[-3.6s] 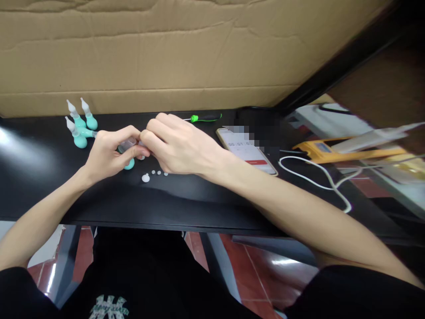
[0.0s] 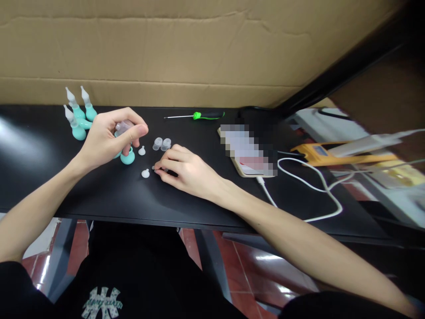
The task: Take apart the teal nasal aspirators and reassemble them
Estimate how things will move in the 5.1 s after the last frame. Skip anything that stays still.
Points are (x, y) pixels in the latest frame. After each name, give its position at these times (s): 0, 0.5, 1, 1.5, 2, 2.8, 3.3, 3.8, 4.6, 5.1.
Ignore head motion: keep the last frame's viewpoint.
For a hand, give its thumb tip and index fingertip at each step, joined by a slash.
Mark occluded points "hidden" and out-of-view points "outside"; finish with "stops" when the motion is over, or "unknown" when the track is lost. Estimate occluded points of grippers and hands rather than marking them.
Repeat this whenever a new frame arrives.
clear aspirator chamber: (123, 129) (123, 130) (123, 130) (124, 129) (123, 130) hidden hidden hidden (155, 139) (156, 136)
white aspirator nozzle tip: hidden hidden hidden hidden (139, 130) (140, 141) (140, 145) (141, 143) hidden hidden
left hand: (152, 127)/(143, 135) (150, 128)/(143, 135) (150, 128)/(144, 136) (150, 127)/(144, 135) (145, 132)/(148, 131) (137, 138)/(142, 140) (137, 146)/(142, 144) unknown
right hand: (157, 170)/(154, 172) (157, 170)/(154, 171) (161, 163)/(156, 165) (162, 164)/(157, 168) (161, 162)/(154, 164) (168, 158)/(161, 161) (168, 159)/(162, 162) (169, 151)/(159, 145) (153, 146)/(161, 139) (160, 142)/(161, 137)

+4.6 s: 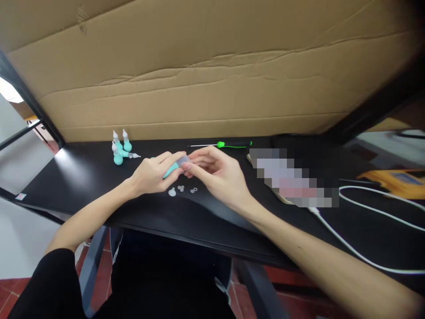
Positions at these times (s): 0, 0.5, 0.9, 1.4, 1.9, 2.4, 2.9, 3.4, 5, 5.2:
teal aspirator bulb: (171, 170) (173, 170) (176, 176) (173, 174) (175, 178) (176, 178) (173, 179) (176, 189) (168, 206) (166, 201)
clear aspirator chamber: (183, 161) (183, 159) (184, 167) (182, 165) (183, 169) (184, 168) (182, 169) (185, 170) (174, 203) (173, 198)
left hand: (180, 171)/(183, 155) (178, 172)/(184, 149) (183, 174)/(186, 161) (184, 171)/(184, 158) (186, 174)/(184, 163) (188, 174)/(185, 163) (186, 178)/(183, 165) (189, 184)/(183, 172) (171, 201)/(170, 194) unknown
right hand: (181, 166)/(189, 162) (186, 162)/(188, 159) (185, 169)/(186, 170) (188, 168)/(188, 165) (188, 170)/(191, 173) (190, 170)/(192, 173) (187, 170)/(189, 173) (187, 173)/(192, 177) (187, 189)/(181, 188) (187, 186)/(181, 186)

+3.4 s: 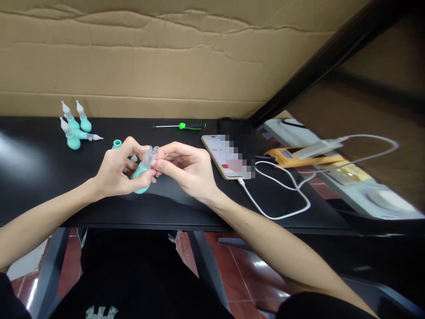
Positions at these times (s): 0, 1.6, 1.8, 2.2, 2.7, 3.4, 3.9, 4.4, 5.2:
teal aspirator bulb: (139, 180) (131, 200) (129, 195) (124, 184) (119, 170) (114, 153) (116, 155) (122, 163) (133, 179)
clear aspirator chamber: (149, 159) (138, 195) (136, 190) (134, 179) (130, 164) (124, 140) (137, 153) (144, 170) (150, 174)
left hand: (153, 173)/(147, 160) (134, 193)/(133, 185) unknown
right hand: (151, 163)/(156, 165) (151, 182)/(145, 181) (151, 178)/(145, 178) (163, 171)/(160, 163) (163, 163)/(162, 169) (162, 165)/(160, 169) (152, 166)/(158, 174) (146, 167)/(143, 169) (147, 182)/(146, 178)

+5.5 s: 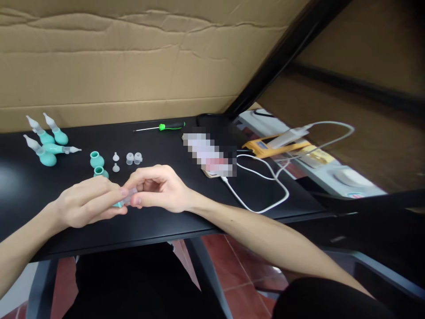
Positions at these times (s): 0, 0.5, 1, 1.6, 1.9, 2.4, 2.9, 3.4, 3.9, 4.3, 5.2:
teal aspirator bulb: (118, 204) (98, 198) (71, 161) (76, 147) (79, 139) (89, 148) (95, 151) (95, 152) (101, 151) (98, 151) (92, 151)
clear aspirator chamber: (129, 196) (149, 176) (135, 160) (149, 159) (148, 159) stops
left hand: (121, 208)/(135, 195) (108, 204)/(118, 181) (91, 158)/(81, 159) (85, 141)/(68, 139) (81, 137)/(73, 135) (87, 142)/(88, 143) (91, 149)/(93, 148) (92, 150)/(96, 147) (98, 149)/(101, 144) (94, 148)/(97, 145) (49, 133)/(33, 127)
right hand: (128, 208)/(125, 200) (154, 175)/(140, 171) (134, 157)/(135, 160) (148, 158)/(148, 157) (148, 162)/(146, 158) (145, 157)/(147, 151) (147, 162)/(146, 159) (148, 161)/(145, 157) (149, 162)/(145, 155) (148, 162)/(145, 153) (143, 150)/(147, 131)

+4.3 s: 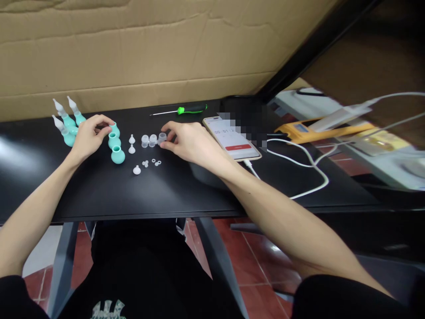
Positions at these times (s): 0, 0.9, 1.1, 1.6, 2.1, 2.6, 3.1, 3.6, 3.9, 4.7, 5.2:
teal aspirator bulb: (69, 139) (69, 139) (71, 140) (83, 140) (100, 152) (115, 163) hidden hidden hidden hidden (128, 164)
clear aspirator chamber: (64, 130) hidden hidden (92, 138) (139, 171) (134, 164) (103, 135) (99, 123) (110, 129) (136, 165) (137, 157)
white aspirator nozzle tip: (58, 123) hidden hidden (103, 136) (147, 174) (144, 168) (164, 115) (137, 154) (135, 159) hidden hidden
left hand: (110, 130)/(114, 127) (71, 114)/(57, 109) (74, 131)/(61, 131) (112, 143)/(98, 134) (140, 175)/(135, 175) (141, 170)/(143, 165) (116, 139)/(109, 128) (104, 127)/(104, 118) (121, 139)/(114, 121) (142, 166)/(125, 168) (148, 170)/(140, 148)
right hand: (163, 145)/(160, 135) (159, 131)/(164, 111) (162, 123)/(161, 108) (149, 145)/(143, 148) (145, 166)/(146, 177) (143, 163)/(140, 172) (164, 114)/(163, 115) (139, 150)/(134, 154) (138, 155)/(129, 157) (135, 163)/(140, 171) (134, 155)/(144, 171)

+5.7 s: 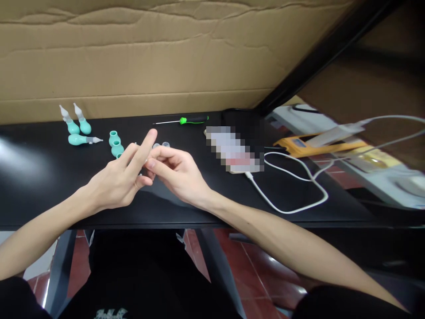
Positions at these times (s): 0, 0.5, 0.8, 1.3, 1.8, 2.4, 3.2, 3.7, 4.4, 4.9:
teal aspirator bulb: hidden hidden hidden hidden hidden hidden hidden (137, 165) (131, 162) (128, 161)
clear aspirator chamber: (144, 165) (147, 158) (147, 159) (148, 163) (148, 161) (148, 159) (146, 165) (153, 163) (147, 163) (147, 161)
left hand: (151, 179)/(161, 134) (151, 177)/(157, 131) (151, 175)/(157, 130) (155, 183)/(155, 130) (155, 190)/(147, 133) (155, 192)/(145, 134) (153, 195)/(170, 162) (139, 170)/(171, 158) (138, 166)/(144, 159) (142, 167)/(141, 161)
right hand: (144, 164)/(144, 170) (145, 163)/(146, 169) (143, 168)/(148, 168) (147, 164)/(149, 169) (141, 173)/(148, 167) (148, 164)/(149, 165) (155, 167)/(156, 165) (151, 171)/(160, 164) (173, 165)/(164, 169) (149, 165)/(148, 164)

